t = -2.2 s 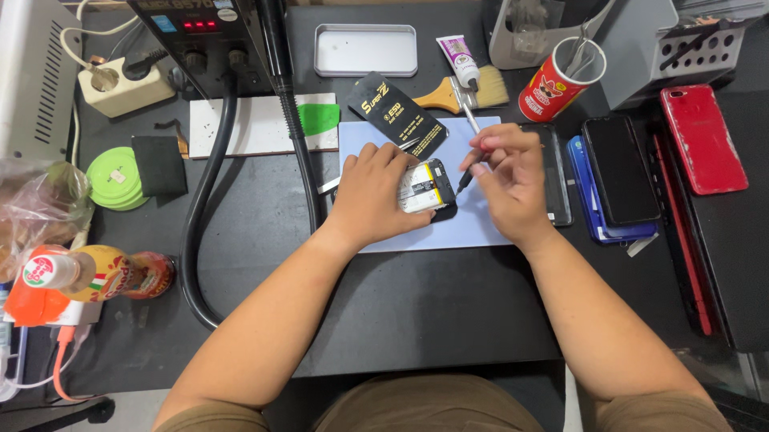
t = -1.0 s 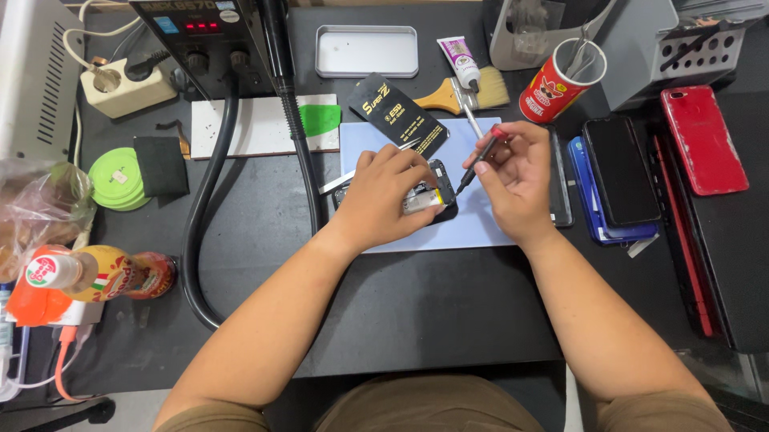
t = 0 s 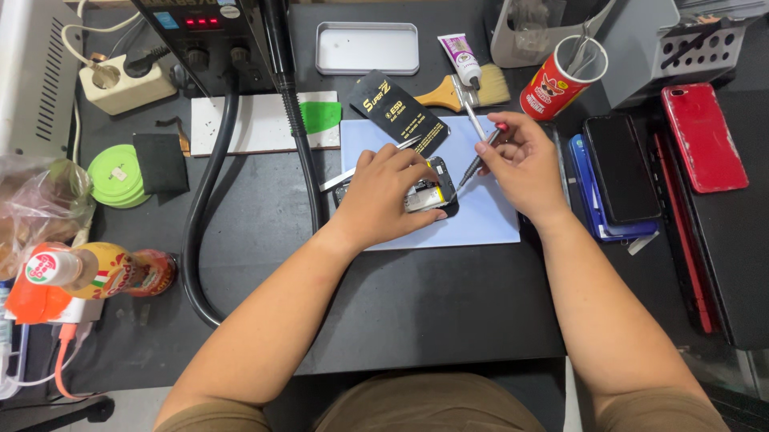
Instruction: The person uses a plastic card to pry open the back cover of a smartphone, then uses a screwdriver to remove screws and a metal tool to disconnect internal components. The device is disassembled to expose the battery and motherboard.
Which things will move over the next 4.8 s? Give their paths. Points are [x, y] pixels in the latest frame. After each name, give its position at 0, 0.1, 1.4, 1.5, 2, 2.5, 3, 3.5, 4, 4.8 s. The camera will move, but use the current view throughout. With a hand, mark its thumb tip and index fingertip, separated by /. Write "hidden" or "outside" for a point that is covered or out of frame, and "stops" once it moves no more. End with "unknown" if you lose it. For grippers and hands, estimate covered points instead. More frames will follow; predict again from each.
opened smartphone with exposed battery: [407, 194] [407, 195] [409, 193] [412, 196] [419, 199] [430, 201] [444, 201] stops
black precision screwdriver with red cap: [478, 161] [478, 161] [503, 147] [499, 150] [505, 146] [508, 144] [483, 163] [458, 182] [451, 185] [445, 186]
left hand: [440, 220]/[432, 186] [440, 220]/[432, 186] [427, 217]/[431, 163] [431, 220]/[438, 166] [432, 227]/[439, 167] [438, 234]/[441, 162] [430, 234]/[432, 159] [415, 232]/[426, 161] [409, 231]/[425, 166] [409, 232]/[423, 167]
right hand: [479, 149]/[487, 120] [482, 146]/[490, 117] [506, 133]/[545, 109] [500, 137]/[538, 113] [509, 136]/[547, 119] [509, 137]/[552, 118] [482, 159]/[517, 139] [454, 180]/[485, 159] [441, 192]/[469, 168] [436, 191]/[461, 173]

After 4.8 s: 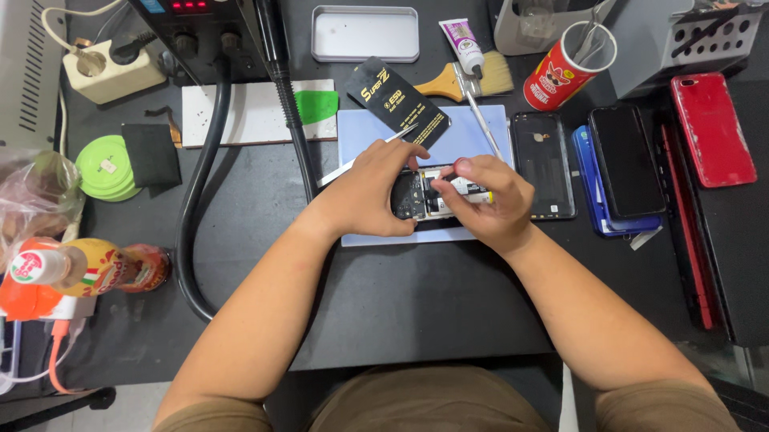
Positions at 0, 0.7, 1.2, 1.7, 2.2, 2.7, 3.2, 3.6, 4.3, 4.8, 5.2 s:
black precision screwdriver with red cap: [447, 176] [426, 173] [433, 188] [433, 175] [435, 176] [431, 181] [427, 176] [449, 166] [434, 193] [448, 194] [447, 194]
left hand: [409, 223]/[424, 156] [410, 226]/[422, 161] [412, 232]/[421, 167] [412, 225]/[423, 165] [408, 226]/[420, 169] [408, 226]/[419, 173] [408, 221]/[416, 182] [414, 217]/[411, 199] [414, 207]/[417, 189] [389, 175]/[408, 155] [392, 173]/[409, 158]
right hand: [437, 181]/[463, 164] [423, 197]/[430, 168] [429, 197]/[440, 177] [433, 187]/[442, 166] [434, 184]/[444, 161] [431, 190]/[442, 167] [424, 195]/[436, 163] [442, 179]/[470, 144] [448, 202]/[442, 185] [456, 204]/[451, 193] [455, 204]/[448, 195]

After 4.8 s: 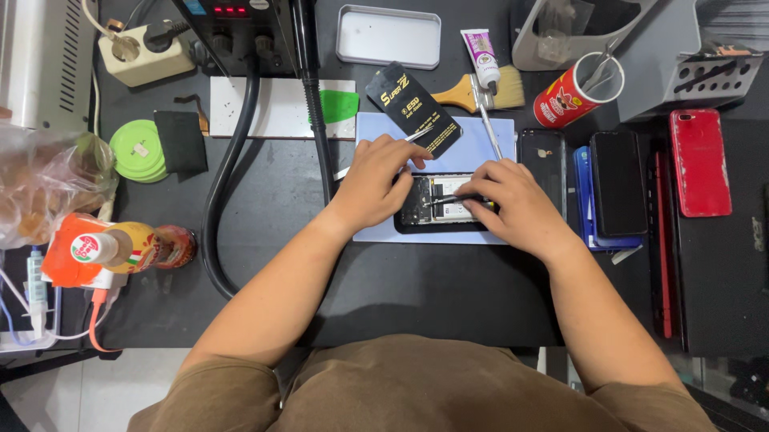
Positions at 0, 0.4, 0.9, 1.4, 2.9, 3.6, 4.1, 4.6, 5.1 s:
black precision screwdriver with red cap: [459, 198] [459, 197] [461, 198] [460, 198] [463, 200] [459, 201] [436, 199] [437, 197] [463, 192]
left hand: [406, 176]/[427, 159] [409, 174]/[427, 161] [409, 175]/[427, 164] [411, 177]/[427, 170] [422, 228]/[430, 189] [421, 227]/[429, 189] [421, 227]/[426, 186] [421, 229]/[427, 187] [429, 226]/[432, 192]
right hand: [466, 209]/[462, 198] [465, 208]/[459, 199] [466, 207]/[460, 198] [465, 207]/[462, 198] [458, 209]/[466, 200] [453, 208]/[462, 199] [438, 210]/[442, 195] [448, 213]/[428, 188] [471, 204]/[469, 190]

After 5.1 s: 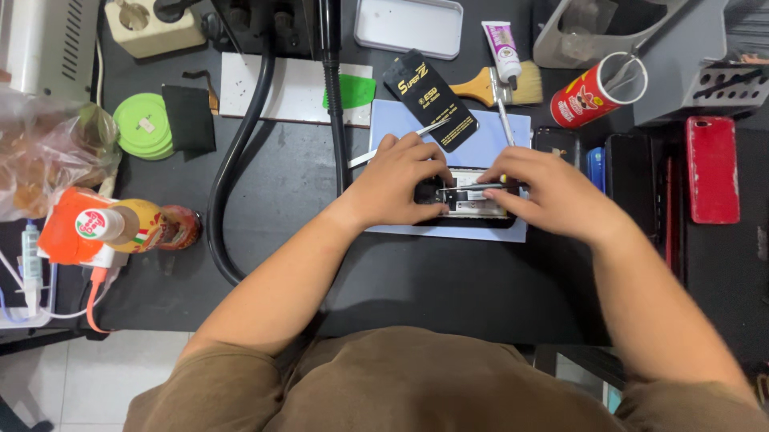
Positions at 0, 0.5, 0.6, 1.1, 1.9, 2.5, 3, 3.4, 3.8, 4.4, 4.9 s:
black precision screwdriver with red cap: [478, 186] [479, 195] [479, 193] [486, 187] [477, 172] [459, 168] [449, 163] stops
left hand: [441, 219]/[446, 185] [446, 228]/[447, 177] [445, 229]/[446, 177] [444, 223]/[445, 173] [434, 228]/[444, 154] [435, 227]/[443, 154] [433, 227]/[441, 156] [434, 226]/[440, 156] [433, 227]/[437, 158] stops
right hand: [486, 199]/[484, 184] [480, 204]/[478, 191] [479, 202]/[478, 190] [482, 197]/[480, 185] [475, 179]/[480, 171] [457, 178]/[465, 164] [453, 176]/[464, 159] [453, 172]/[452, 157] [449, 170]/[459, 162] [456, 176]/[436, 153] [467, 167]/[437, 153]

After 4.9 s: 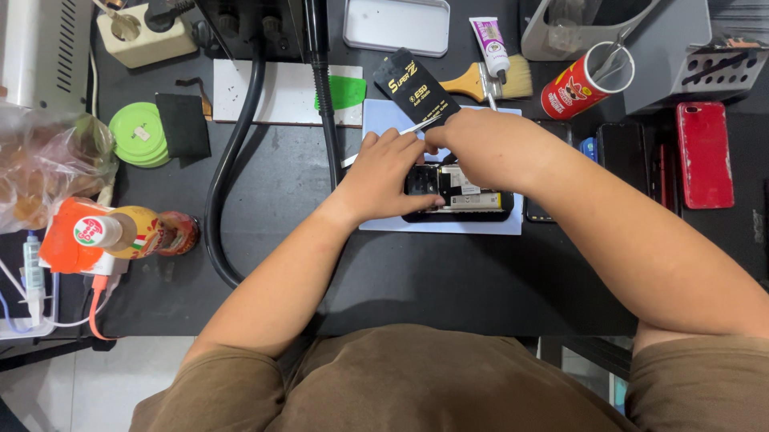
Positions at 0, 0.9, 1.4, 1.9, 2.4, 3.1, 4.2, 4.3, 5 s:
black precision screwdriver with red cap: [449, 158] [470, 162] [475, 166] [473, 163] [474, 164] [480, 164] [446, 149] [446, 149] [425, 159]
left hand: [436, 205]/[428, 156] [437, 192]/[427, 163] [439, 193]/[428, 162] [437, 190]/[428, 162] [435, 189]/[429, 163] [437, 174]/[429, 170] [420, 226]/[409, 167] [419, 226]/[409, 167] [417, 228]/[411, 158]
right hand: [462, 162]/[432, 149] [469, 173]/[465, 158] [474, 174]/[470, 160] [473, 171]/[466, 162] [475, 171]/[468, 162] [481, 163]/[479, 145] [442, 152]/[468, 127] [441, 151]/[466, 127] [419, 166]/[422, 146]

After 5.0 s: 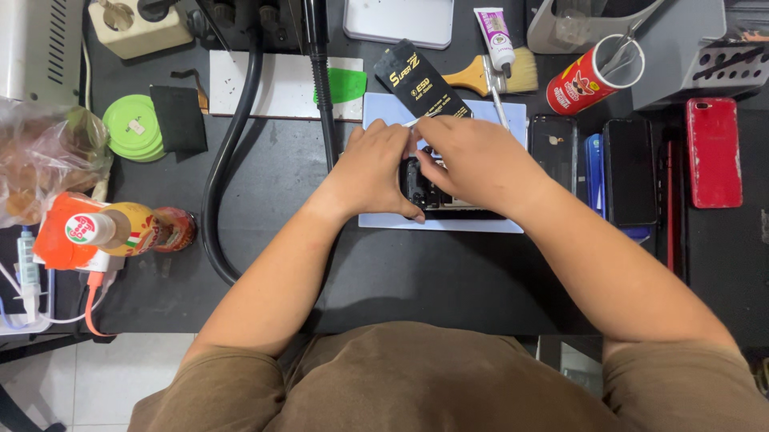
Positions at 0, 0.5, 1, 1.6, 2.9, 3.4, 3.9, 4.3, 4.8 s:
black precision screwdriver with red cap: [427, 151] [441, 143] [456, 135] [446, 166] [432, 163] [434, 170] [438, 175] [433, 171] [471, 169]
left hand: [419, 222]/[413, 150] [415, 222]/[412, 154] [417, 219]/[406, 160] [417, 220]/[409, 160] [411, 217]/[415, 157] [410, 218]/[415, 156] [411, 218]/[415, 156] [411, 219]/[415, 157] [423, 205]/[422, 155]
right hand: [421, 158]/[424, 138] [425, 160]/[428, 154] [454, 151]/[460, 134] [444, 179]/[452, 165] [429, 188]/[449, 182] [441, 190]/[438, 167] [444, 186]/[445, 167] [442, 186]/[442, 174] [474, 180]/[472, 165]

